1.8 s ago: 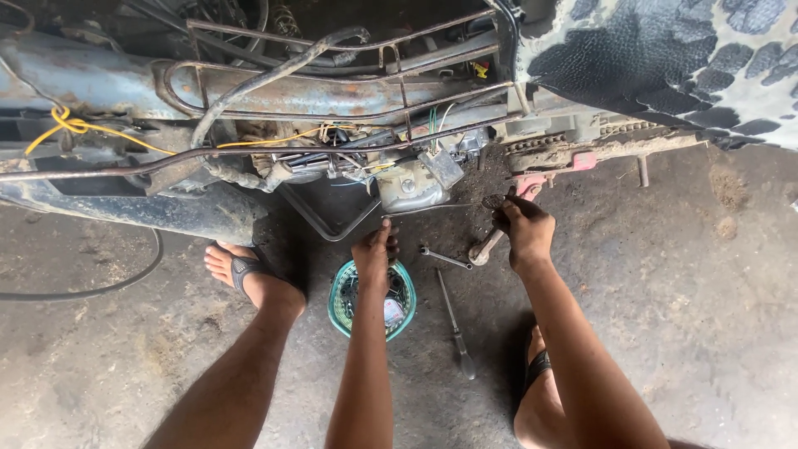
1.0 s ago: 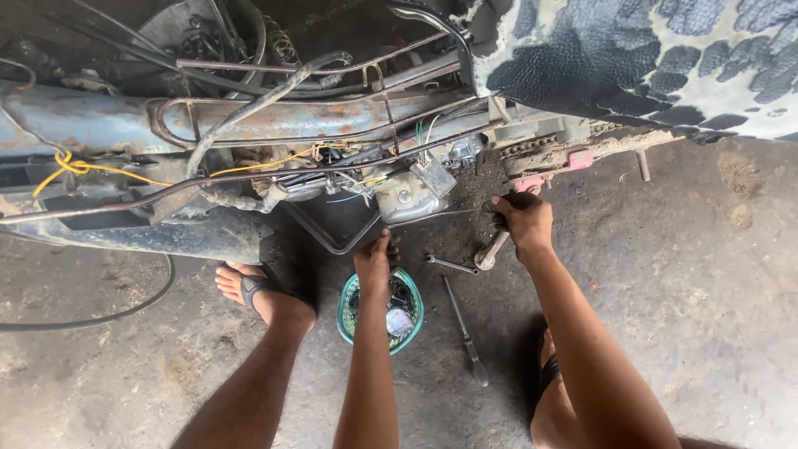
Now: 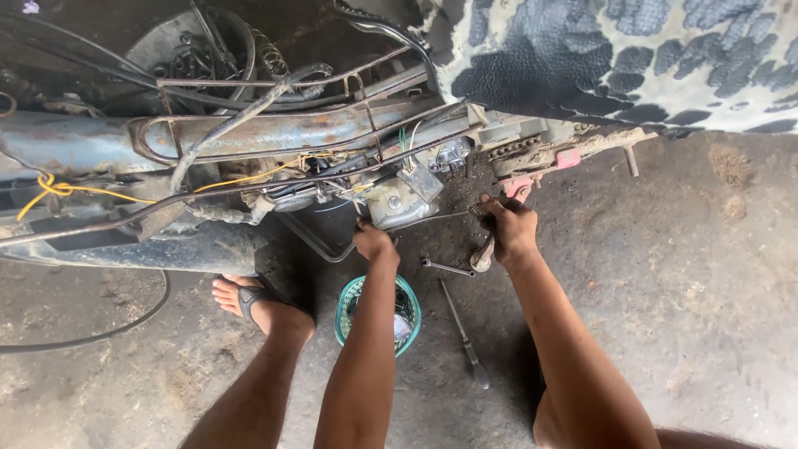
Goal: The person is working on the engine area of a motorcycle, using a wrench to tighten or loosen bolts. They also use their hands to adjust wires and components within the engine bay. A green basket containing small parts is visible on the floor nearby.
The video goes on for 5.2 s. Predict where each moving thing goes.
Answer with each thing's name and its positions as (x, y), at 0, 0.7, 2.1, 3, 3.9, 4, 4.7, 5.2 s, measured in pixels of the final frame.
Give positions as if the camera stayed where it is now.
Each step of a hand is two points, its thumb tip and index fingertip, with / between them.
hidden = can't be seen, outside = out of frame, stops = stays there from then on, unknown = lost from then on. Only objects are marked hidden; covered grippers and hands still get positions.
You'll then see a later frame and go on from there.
thin metal gear shift lever: (431, 218) (430, 220) (431, 216) (424, 221) (426, 220) (425, 220) (415, 225) (416, 225)
left hand: (360, 219)/(367, 221) (360, 218)/(374, 226) (353, 211)/(373, 219) (343, 212)/(376, 194) (339, 214)/(354, 217) (342, 212)/(344, 215) (336, 237)/(361, 225) (338, 243)/(362, 232)
right hand: (480, 194)/(487, 202) (471, 201)/(481, 207) (473, 200)/(484, 205) (493, 196)/(490, 206) (472, 197)/(465, 209) (472, 199)/(465, 212) (450, 170)/(449, 179) (458, 169)/(446, 177)

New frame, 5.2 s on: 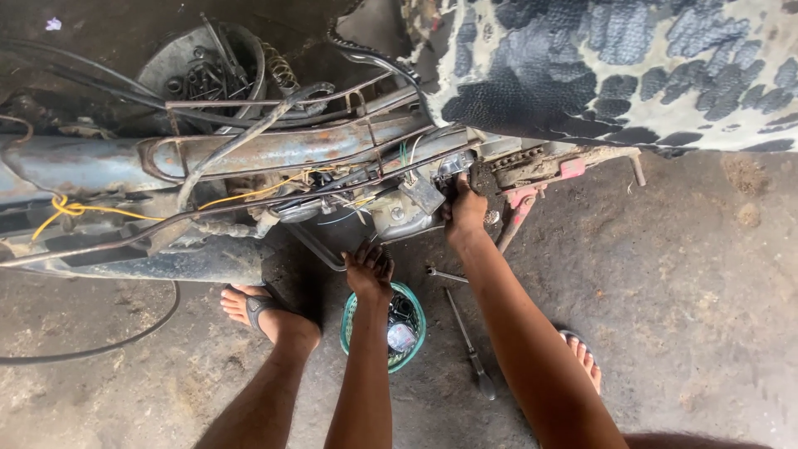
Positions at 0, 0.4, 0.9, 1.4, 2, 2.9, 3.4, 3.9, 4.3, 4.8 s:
left hand: (343, 251)/(367, 240) (349, 245)/(373, 237) (360, 225)/(371, 226) (360, 230)/(387, 229) (358, 263)/(381, 252) (355, 238)/(381, 236) (356, 221)/(370, 226) (358, 227)/(382, 226) (352, 244)/(377, 233) (353, 243)/(379, 235)
right hand: (462, 177)/(450, 186) (456, 183)/(454, 188) (474, 203)/(465, 213) (486, 191)/(489, 193) (464, 174)/(459, 177) (461, 199)/(469, 195) (483, 210)/(468, 218) (496, 205)/(505, 199) (465, 175)/(457, 178) (461, 176)/(458, 183)

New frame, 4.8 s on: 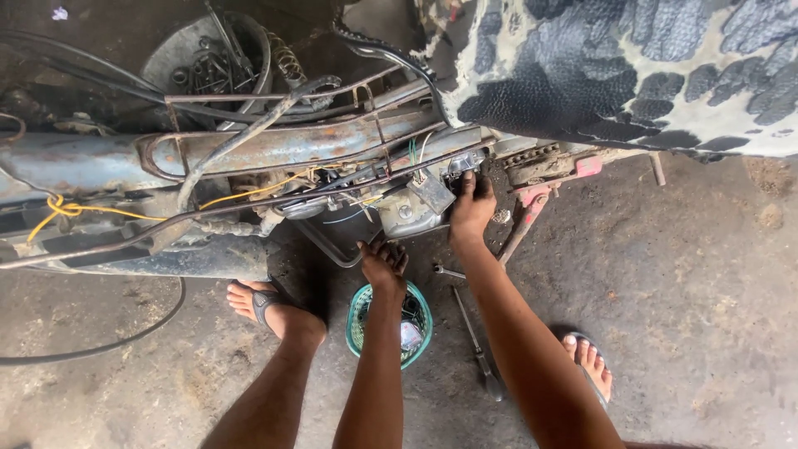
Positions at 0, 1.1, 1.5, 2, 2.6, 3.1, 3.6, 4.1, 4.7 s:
thin metal gear shift lever: (428, 231) (432, 228) (432, 230) (431, 229) (433, 229) (433, 229) (446, 227) stops
left hand: (358, 243)/(385, 234) (380, 233)/(407, 247) (383, 239)/(406, 257) (376, 232)/(401, 257) (378, 232)/(401, 256) (378, 234)/(404, 256) (364, 230)/(376, 232) (373, 224)/(385, 230) (465, 185)/(488, 186)
right hand: (470, 175)/(467, 182) (460, 178)/(470, 184) (454, 185)/(473, 185) (452, 183)/(466, 184) (461, 183)/(467, 188) (462, 185)/(469, 188) (494, 209)/(508, 206) (496, 202)/(490, 206) (517, 208)/(506, 215)

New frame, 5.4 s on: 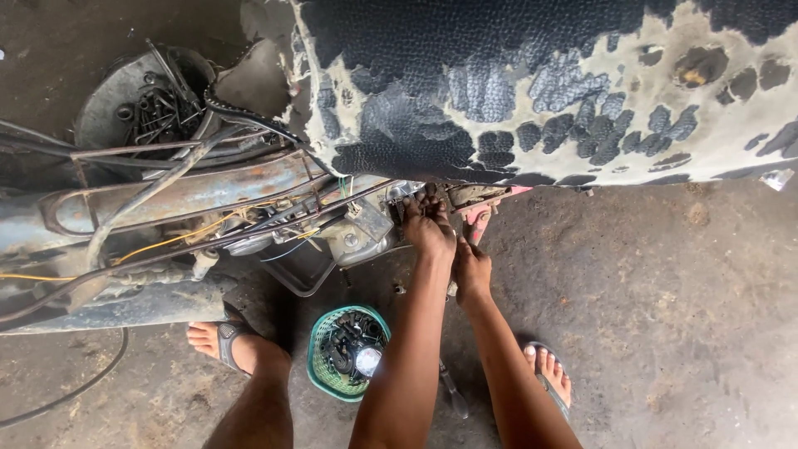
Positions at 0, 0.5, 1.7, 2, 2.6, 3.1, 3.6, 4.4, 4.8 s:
left hand: (407, 199)/(419, 200) (409, 198)/(418, 201) (330, 261)/(354, 263) (333, 265)/(360, 267) (331, 262)/(354, 269) (333, 263)/(348, 270) (333, 261)/(355, 269) stops
right hand: (457, 241)/(458, 246) (463, 206)/(461, 216) (435, 222)/(428, 229) (438, 219)/(438, 225) (433, 221)/(428, 230) (427, 223)/(422, 235) (430, 222)/(426, 232) (429, 220)/(431, 225) (428, 222)/(431, 227)

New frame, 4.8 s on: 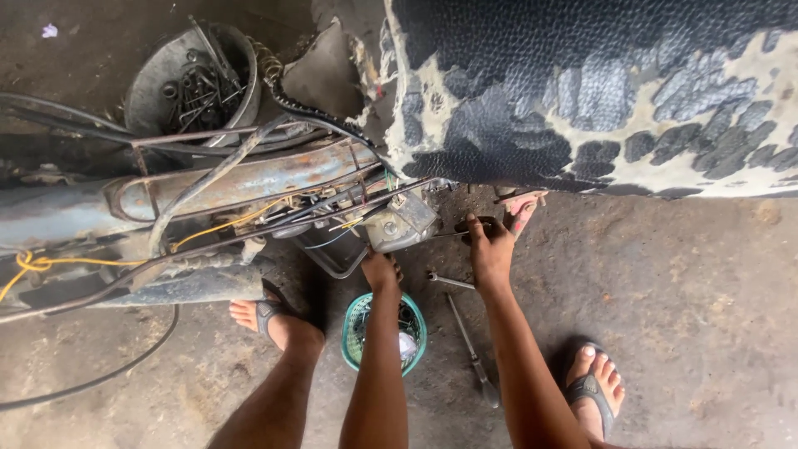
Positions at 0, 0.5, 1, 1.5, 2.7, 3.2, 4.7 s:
left hand: (369, 245)/(394, 256) (356, 231)/(388, 215) (343, 240)/(367, 226) (345, 233)/(376, 215) (345, 233)/(356, 238) (358, 235)/(378, 230) (358, 238)/(373, 237)
right hand: (469, 214)/(471, 218) (511, 203)/(487, 198) (502, 216)/(483, 206) (507, 212)/(484, 205) (471, 223)/(467, 234) (472, 210)/(468, 219) (467, 210)/(465, 219)

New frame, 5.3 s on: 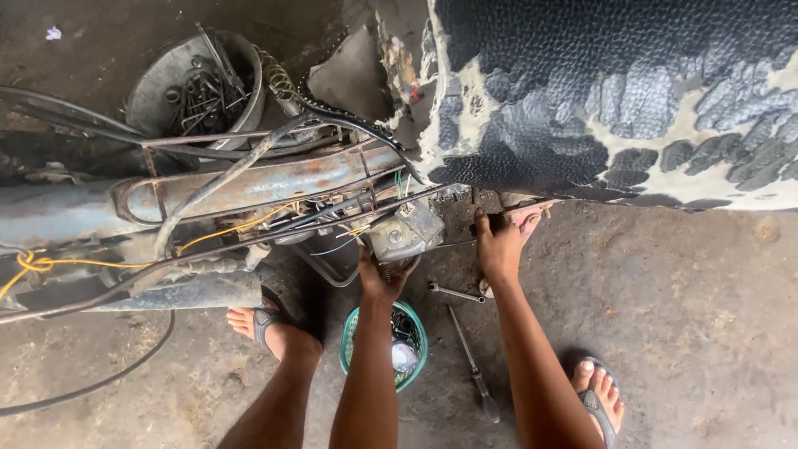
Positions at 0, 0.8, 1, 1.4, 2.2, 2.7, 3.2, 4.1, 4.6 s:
left hand: (365, 239)/(384, 239) (362, 236)/(384, 226) (362, 235)/(384, 223) (355, 236)/(383, 222) (353, 244)/(380, 229) (350, 245)/(373, 230) (335, 254)/(358, 239) (453, 208)/(470, 203) (454, 202)/(466, 205)
right hand: (480, 213)/(483, 220) (469, 221)/(466, 233) (472, 219)/(478, 229) (469, 220)/(463, 225) (467, 226)/(459, 227) (470, 224)/(460, 226) (465, 226)/(459, 228) (496, 254)/(485, 263) (494, 243)/(493, 251)

